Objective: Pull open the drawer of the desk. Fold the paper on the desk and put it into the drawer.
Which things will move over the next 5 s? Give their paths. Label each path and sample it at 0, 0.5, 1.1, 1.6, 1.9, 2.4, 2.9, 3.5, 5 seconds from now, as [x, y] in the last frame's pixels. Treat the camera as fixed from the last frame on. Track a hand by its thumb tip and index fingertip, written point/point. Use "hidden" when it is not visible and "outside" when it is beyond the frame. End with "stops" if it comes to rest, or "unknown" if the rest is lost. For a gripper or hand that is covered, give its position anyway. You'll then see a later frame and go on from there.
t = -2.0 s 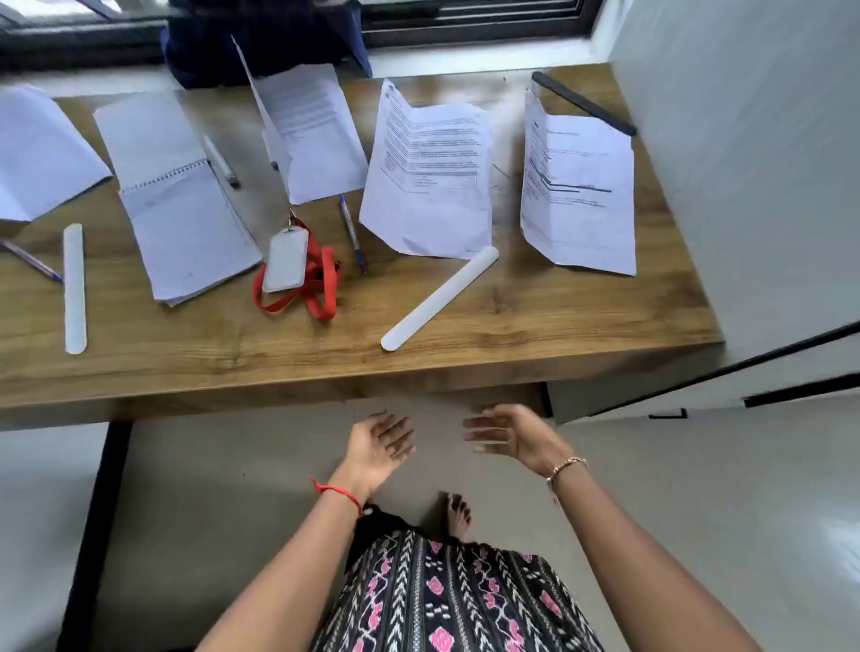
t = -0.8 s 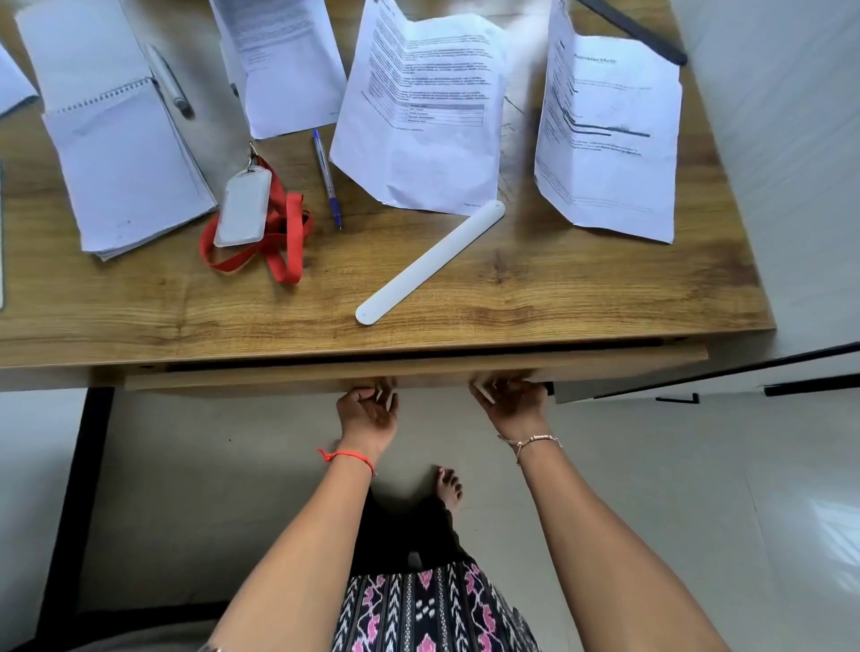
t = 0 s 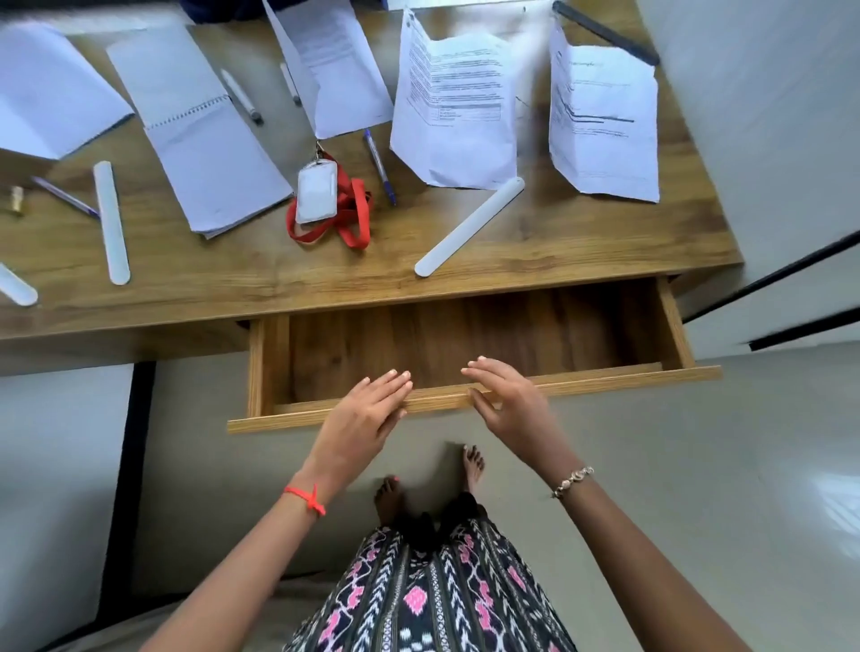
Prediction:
wooden desk drawer: [464, 350] [462, 369] [474, 406] [471, 420] [477, 429] [448, 443] [448, 436] [473, 423] [473, 423]
left hand: [402, 412]/[408, 391] [395, 459]/[406, 438] [394, 563]/[415, 541] [361, 596]/[395, 569] [314, 615]/[349, 592] outside/[352, 640] outside outside/[369, 605] [106, 192]/[108, 170]
right hand: [475, 394]/[466, 375] [462, 440]/[459, 433] [471, 532]/[470, 524] [469, 561]/[466, 572] [474, 584]/[471, 586] [481, 624]/[471, 635] [494, 634]/[484, 646] [458, 571]/[458, 582] [154, 190]/[178, 185]

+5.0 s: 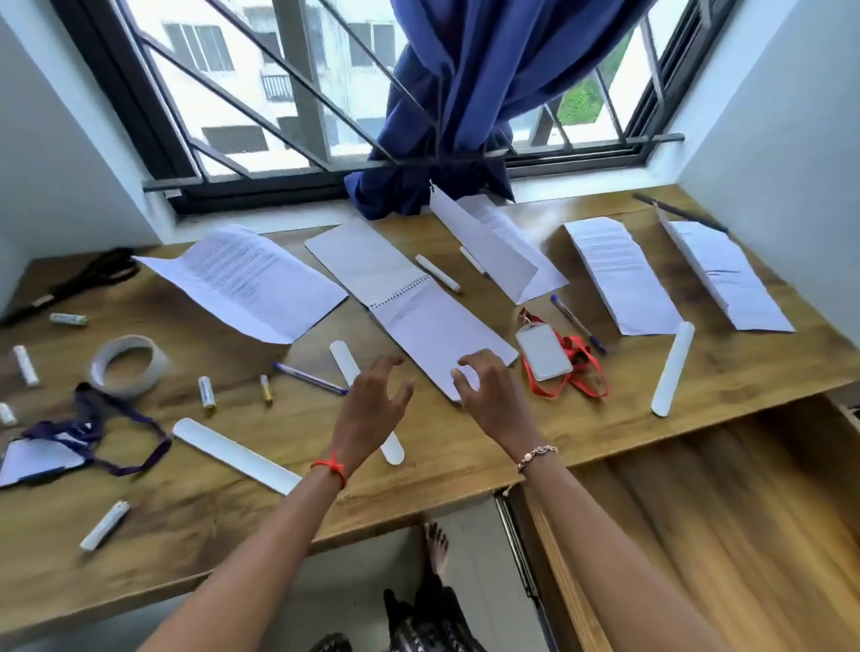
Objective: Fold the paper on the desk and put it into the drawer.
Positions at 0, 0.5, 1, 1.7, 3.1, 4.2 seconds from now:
printed white paper sheet: [249, 282] [249, 282] [250, 291] [262, 304] [383, 291] hidden
left hand: [411, 379]/[403, 357] [346, 301]/[336, 289] [235, 302]/[183, 287] [219, 308]/[216, 296] [359, 276]/[360, 263] [448, 246]/[463, 240]
right hand: [455, 372]/[460, 363] [387, 289]/[389, 290] [299, 290]/[315, 267] [290, 272]/[321, 273] [511, 233]/[510, 237] [458, 232]/[457, 242]

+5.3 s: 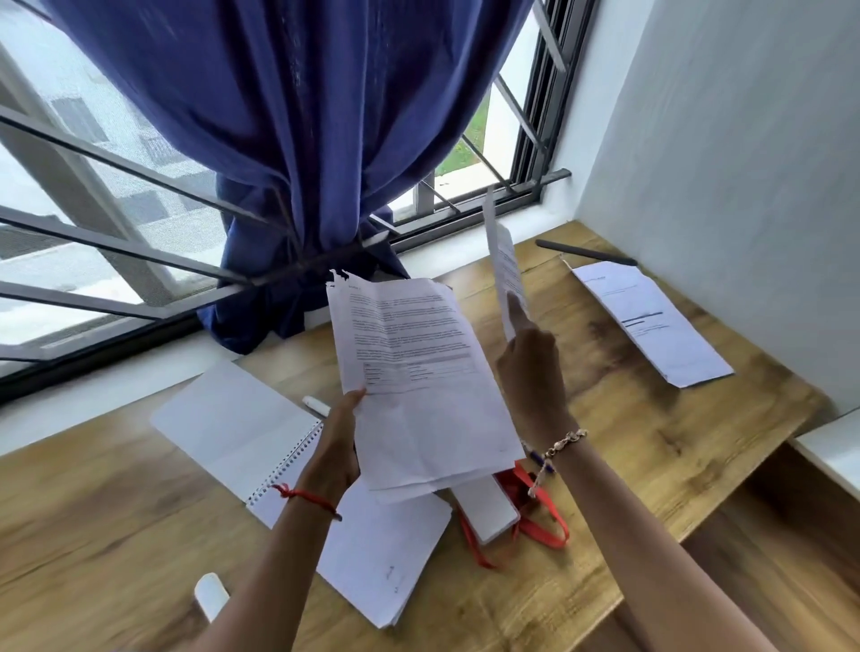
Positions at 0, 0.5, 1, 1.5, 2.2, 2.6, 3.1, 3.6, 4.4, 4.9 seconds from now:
printed white paper sheet: [417, 379] [438, 353] hidden hidden hidden hidden hidden hidden hidden hidden
printed white paper sheet: [505, 269] [371, 315] [453, 353] [492, 344] [491, 349] [491, 345] hidden hidden hidden hidden
white paper with black marked lines: [652, 323] [652, 323] [652, 323] [652, 323] [636, 308] [589, 275] [469, 349] [371, 385] [160, 434] [76, 462]
left hand: [368, 385]/[383, 378] [365, 359]/[390, 352] [411, 376]/[428, 363] [456, 350]/[473, 348] [460, 351]/[471, 344] [460, 348]/[470, 342] [399, 347]/[427, 360] [320, 399]/[340, 384] [99, 491]/[76, 465] [9, 573]/outside
right hand: [516, 340]/[518, 288] [386, 401]/[388, 347] [419, 374]/[433, 341] [611, 340]/[639, 311] [645, 335]/[637, 340] [600, 280]/[595, 269] [414, 399]/[408, 378] [351, 376]/[366, 352] [212, 414]/[217, 395] [147, 487]/[159, 456]

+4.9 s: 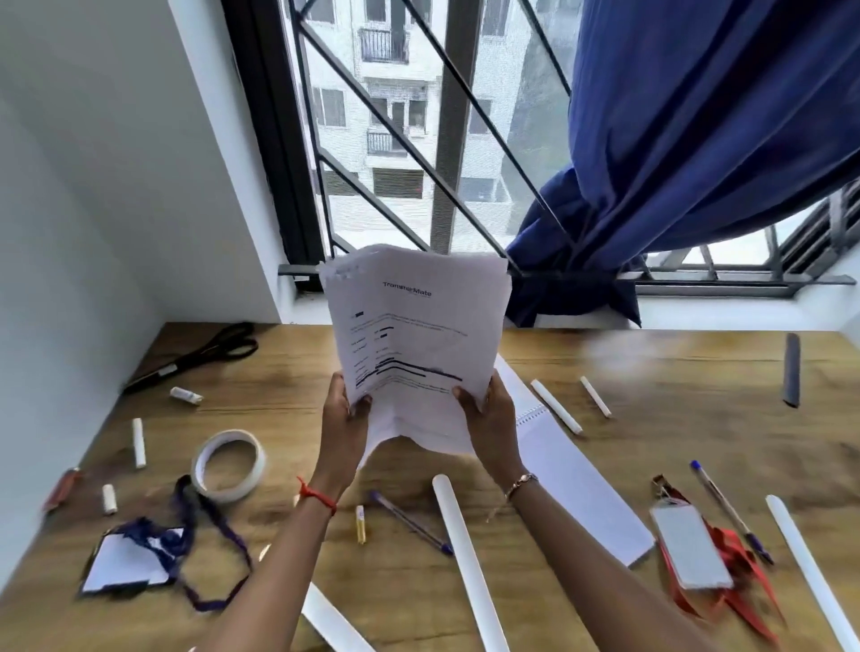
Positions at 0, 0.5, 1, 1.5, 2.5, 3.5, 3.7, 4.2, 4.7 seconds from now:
white paper with black marked lines: [417, 350] [417, 342] [435, 345] [434, 393] [436, 396] [674, 595] outside outside outside
left hand: [368, 401]/[370, 370] [370, 387]/[370, 363] [390, 356]/[382, 335] [410, 394]/[394, 361] [457, 417]/[431, 383] [630, 504]/[604, 462] [737, 620]/[724, 566] outside outside
right hand: [456, 389]/[466, 372] [455, 383]/[464, 362] [454, 368]/[466, 328] [456, 372]/[457, 367] [449, 410]/[457, 381] [690, 611]/[676, 563] outside outside outside

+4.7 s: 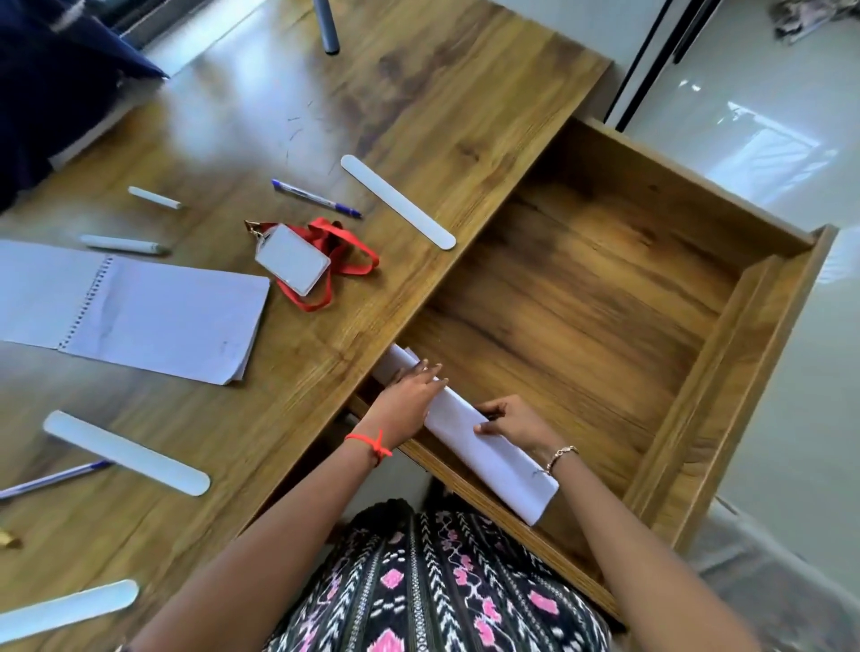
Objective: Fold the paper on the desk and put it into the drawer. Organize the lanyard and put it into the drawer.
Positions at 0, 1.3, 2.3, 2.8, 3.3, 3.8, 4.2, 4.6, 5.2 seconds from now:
white paper with black marked lines: [470, 437] [466, 441] [461, 416] [456, 424] [465, 427] [465, 427] [465, 427] [465, 427] hidden
left hand: [423, 397]/[447, 368] [415, 395]/[428, 397] [417, 408]/[437, 397] [412, 396]/[424, 390] [397, 399]/[423, 379] [254, 364]/[271, 348] [91, 426]/[112, 408] outside outside
right hand: [476, 431]/[470, 425] [446, 409]/[448, 413] [471, 371]/[473, 367] [457, 379]/[468, 371] [443, 356]/[446, 362] [301, 323]/[318, 341] [141, 362]/[168, 371] outside outside

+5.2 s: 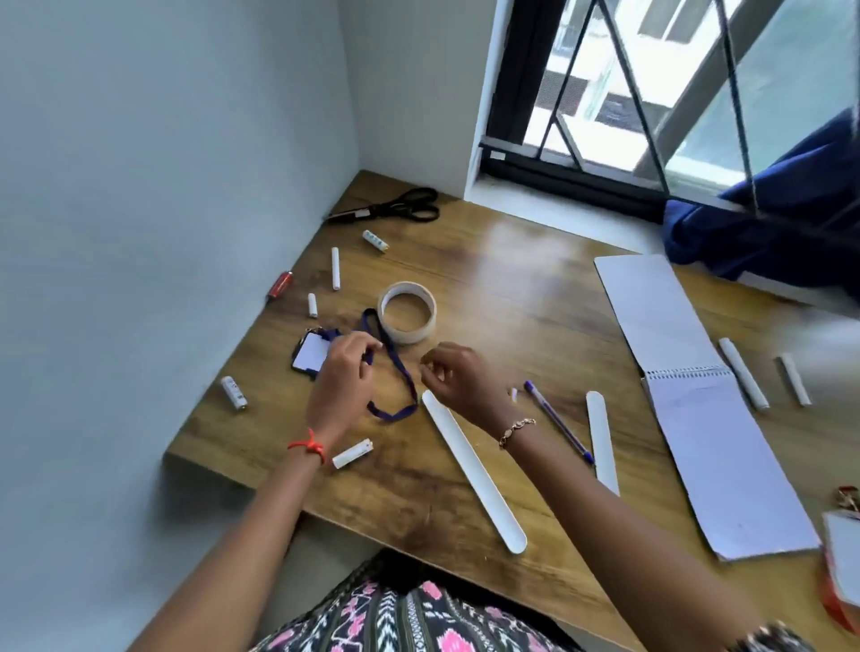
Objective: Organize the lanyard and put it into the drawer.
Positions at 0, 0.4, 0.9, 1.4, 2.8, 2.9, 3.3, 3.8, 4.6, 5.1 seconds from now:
blue lanyard with black badge holder: [322, 352] [339, 359] [341, 353] [418, 322] [558, 293] [559, 291] [567, 297] [578, 282] [562, 300] [576, 326]
left hand: [358, 363]/[376, 346] [328, 359]/[291, 350] [336, 349]/[319, 318] [429, 307]/[434, 293] [617, 252]/[636, 264] [619, 247]/[640, 261] [638, 261]/[653, 275] [618, 252]/[638, 248] [602, 274]/[603, 266] [620, 303]/[627, 298]
right hand: [426, 366]/[429, 375] [361, 367]/[367, 349] [347, 360]/[370, 362] [440, 304]/[438, 291] [623, 259]/[626, 247] [629, 252]/[635, 238] [683, 237]/[651, 239] [636, 286]/[618, 288] [644, 324]/[637, 314] [635, 306]/[641, 293]

